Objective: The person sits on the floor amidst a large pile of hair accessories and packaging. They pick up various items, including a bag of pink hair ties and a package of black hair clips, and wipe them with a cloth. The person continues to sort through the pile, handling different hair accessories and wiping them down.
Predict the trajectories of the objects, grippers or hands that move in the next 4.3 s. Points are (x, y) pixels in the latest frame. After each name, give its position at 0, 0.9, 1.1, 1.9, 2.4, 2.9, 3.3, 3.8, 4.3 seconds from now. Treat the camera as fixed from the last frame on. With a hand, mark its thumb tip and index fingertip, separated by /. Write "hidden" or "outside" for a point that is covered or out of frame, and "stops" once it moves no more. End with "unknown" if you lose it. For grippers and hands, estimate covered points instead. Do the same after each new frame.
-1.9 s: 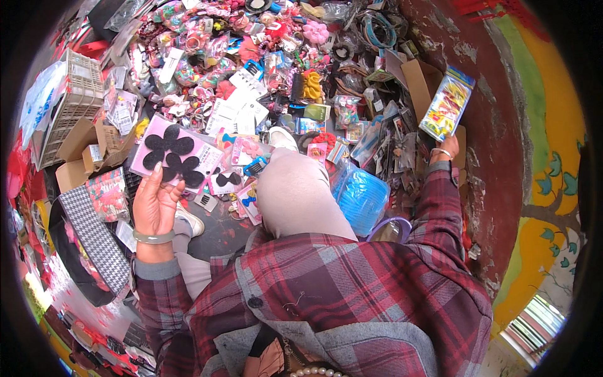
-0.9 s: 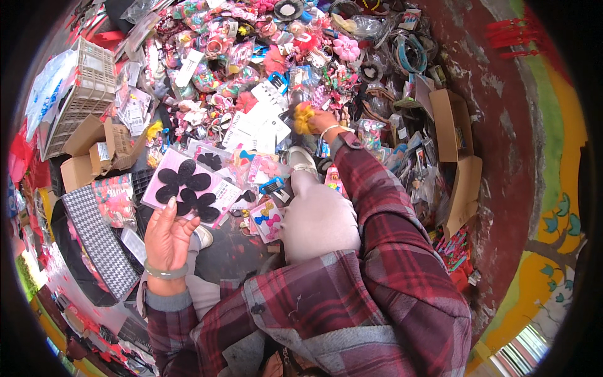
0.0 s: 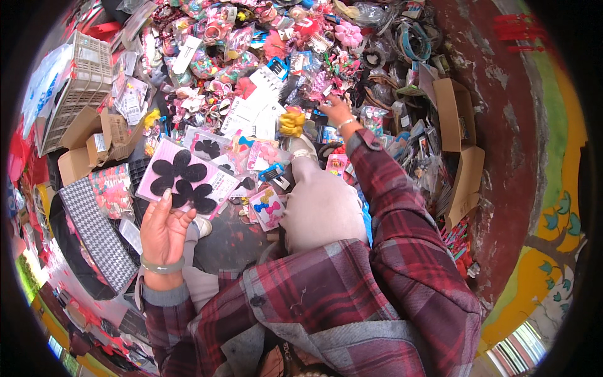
pink card package of black flower hair clips: (187, 180) (195, 178) (195, 178) (198, 180) (191, 183) (140, 187) (147, 198) (118, 198) (148, 195)
pink crocheted hair net: (320, 85) (320, 85) (320, 85) (292, 89) (324, 87) (299, 95) (220, 150) (208, 216) (183, 149)
small pink and white hair accessory packet: hidden (305, 118) (284, 134) (266, 153) (266, 153) (266, 153) hidden hidden hidden
left hand: (165, 194)/(169, 190) (174, 189)/(180, 187) (174, 191)/(178, 189) (177, 191)/(183, 185) (171, 198)/(177, 194) (126, 204)/(129, 195) (121, 206)/(127, 193) (113, 208)/(116, 198) (143, 204)/(144, 197)
right hand: (321, 104)/(324, 98) (306, 128)/(315, 118) (292, 135)/(295, 113) (296, 91)/(295, 87) (327, 93)/(328, 89) (306, 91)/(300, 86) (234, 145)/(221, 143) (236, 236)/(206, 252) (193, 180)/(187, 166)

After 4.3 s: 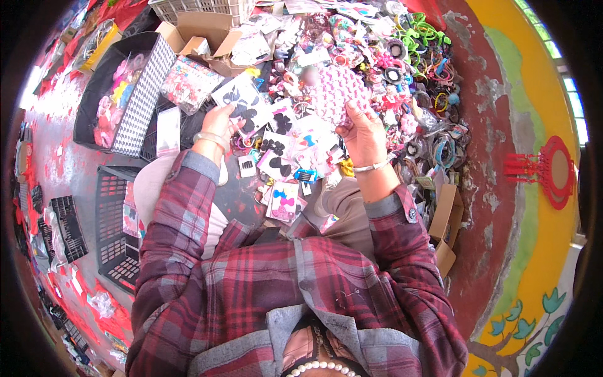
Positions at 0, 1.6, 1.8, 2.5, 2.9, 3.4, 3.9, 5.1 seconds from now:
pink card package of black flower hair clips: (241, 104) (257, 152) (252, 126) (275, 124) (261, 122) (263, 110) (276, 116) (305, 134)
pink crocheted hair net: (339, 94) (372, 150) (367, 151) stops
grey-brown wiping cloth: hidden hidden hidden (343, 304) (343, 304) (342, 300) (346, 304) (350, 318)
left hand: (232, 105)/(235, 103) (248, 154)/(247, 150) (247, 135)/(250, 124) (259, 118)/(261, 119) (250, 116)/(253, 116) (252, 103)/(255, 101) (265, 109)/(267, 110) (293, 129)/(294, 129)
right hand: (353, 106)/(351, 100) (380, 144)/(375, 138) (388, 127)/(387, 121) (396, 298)/(393, 299) (338, 306)/(341, 304) (330, 298)/(332, 297) (345, 302)/(344, 298) (340, 318)/(341, 319)

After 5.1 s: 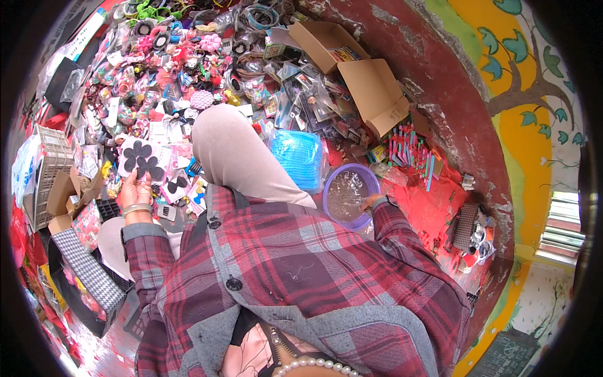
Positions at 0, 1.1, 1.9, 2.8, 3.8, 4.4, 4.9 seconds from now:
pink card package of black flower hair clips: (143, 160) (144, 163) (144, 162) (147, 159) (156, 155) (152, 158) (151, 159)
grey-brown wiping cloth: (364, 203) (370, 199) (372, 189) (375, 188) (389, 191) (378, 191) (382, 194)
left hand: (134, 170)/(135, 169) (134, 170)/(137, 169) (133, 170)/(136, 169) (136, 169)/(137, 167) (147, 166)/(147, 164) stops
right hand: (362, 209)/(365, 207) (366, 189)/(364, 193) (371, 185)/(372, 187) (374, 178)/(376, 174) (386, 180)/(387, 185) (381, 179)/(378, 182) (380, 181)/(379, 180)

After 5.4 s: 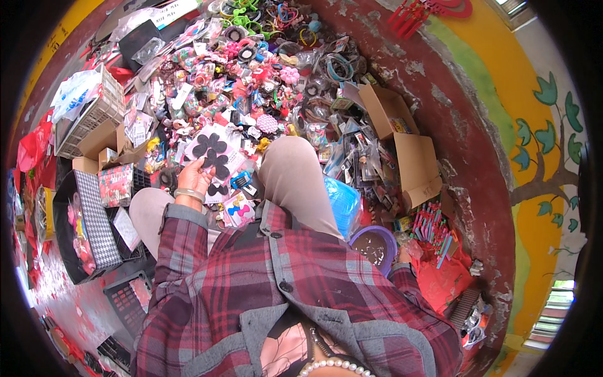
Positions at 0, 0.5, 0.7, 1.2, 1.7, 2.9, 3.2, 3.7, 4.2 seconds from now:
pink card package of black flower hair clips: (213, 155) (217, 155) (214, 154) (195, 154) (151, 139) (142, 114) (134, 110) (130, 110) (125, 114)
grey-brown wiping cloth: hidden hidden hidden (387, 211) (288, 74) (136, 119) (140, 117) (138, 127) (136, 127)
left hand: (201, 157)/(202, 156) (202, 158)/(203, 156) (199, 158)/(201, 156) (181, 162)/(183, 160) (135, 146)/(139, 142) (140, 123)/(146, 113) (135, 122)/(144, 108) (120, 123)/(137, 105) (123, 127)/(132, 107)
right hand: (400, 245)/(398, 250) (397, 247)/(394, 252) (394, 244)/(391, 250) (391, 196)/(387, 199) (326, 31)/(310, 36) (140, 132)/(136, 119) (141, 131)/(135, 102) (141, 139)/(126, 118) (139, 131)/(127, 109)

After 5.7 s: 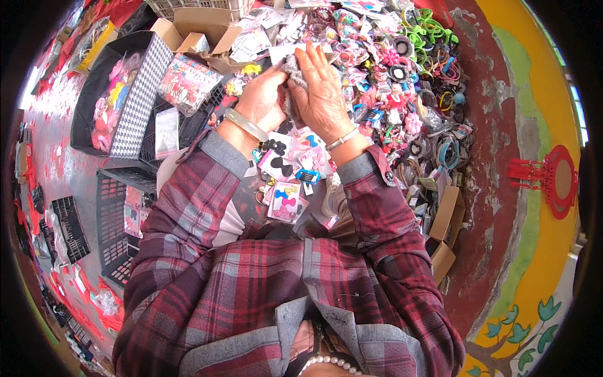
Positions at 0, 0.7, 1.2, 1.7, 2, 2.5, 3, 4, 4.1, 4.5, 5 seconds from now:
pink card package of black flower hair clips: (287, 57) (280, 55) (283, 54) (304, 56) (304, 96) (306, 83) (305, 102) (283, 53) (267, 56) (254, 50) (305, 86)
grey-brown wiping cloth: (296, 80) (330, 97) (279, 106) (288, 101) (317, 72) (373, 64) (321, 91) (284, 81) (266, 94) (312, 90) (359, 80)
left hand: (285, 63)/(298, 57) (256, 50)/(267, 42) (272, 51)/(296, 52) (272, 52)/(307, 53) (292, 61)/(324, 60) (300, 75)/(315, 65) (314, 115)/(335, 102) (257, 43)/(287, 42) (238, 38)/(272, 32) (222, 33)/(252, 25) (289, 63)/(302, 53)
right hand: (292, 84)/(301, 52) (349, 73)/(336, 69) (290, 109)/(286, 84) (281, 111)/(290, 69) (313, 75)/(329, 43) (385, 61)/(394, 41) (314, 86)/(329, 65) (283, 99)/(284, 70) (276, 113)/(271, 82) (323, 93)/(320, 73) (396, 67)/(371, 50)

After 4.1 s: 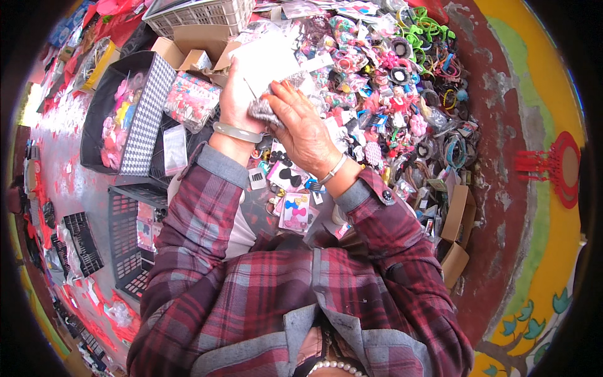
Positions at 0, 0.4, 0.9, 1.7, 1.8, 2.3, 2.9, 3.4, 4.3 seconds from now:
pink card package of black flower hair clips: (264, 71) (251, 66) (303, 99) (288, 89) (286, 87) (294, 64) (289, 88) (307, 129) (303, 110)
grey-brown wiping cloth: (266, 108) (311, 101) (356, 87) (320, 110) (321, 110) (335, 90) (347, 75) (312, 94) (333, 94)
left hand: (234, 56)/(267, 46) (219, 52)/(247, 41) (285, 77)/(297, 66) (267, 59)/(279, 55) (261, 58)/(274, 53) (256, 58)/(266, 62) (261, 60)/(283, 56) (292, 80)/(323, 77) (300, 86)/(312, 80)
right hand: (277, 126)/(269, 97) (322, 103)/(317, 84) (391, 71)/(365, 56) (316, 100)/(314, 92) (315, 101)/(313, 94) (331, 96)/(332, 83) (358, 83)/(354, 66) (316, 88)/(319, 63) (344, 78)/(333, 71)

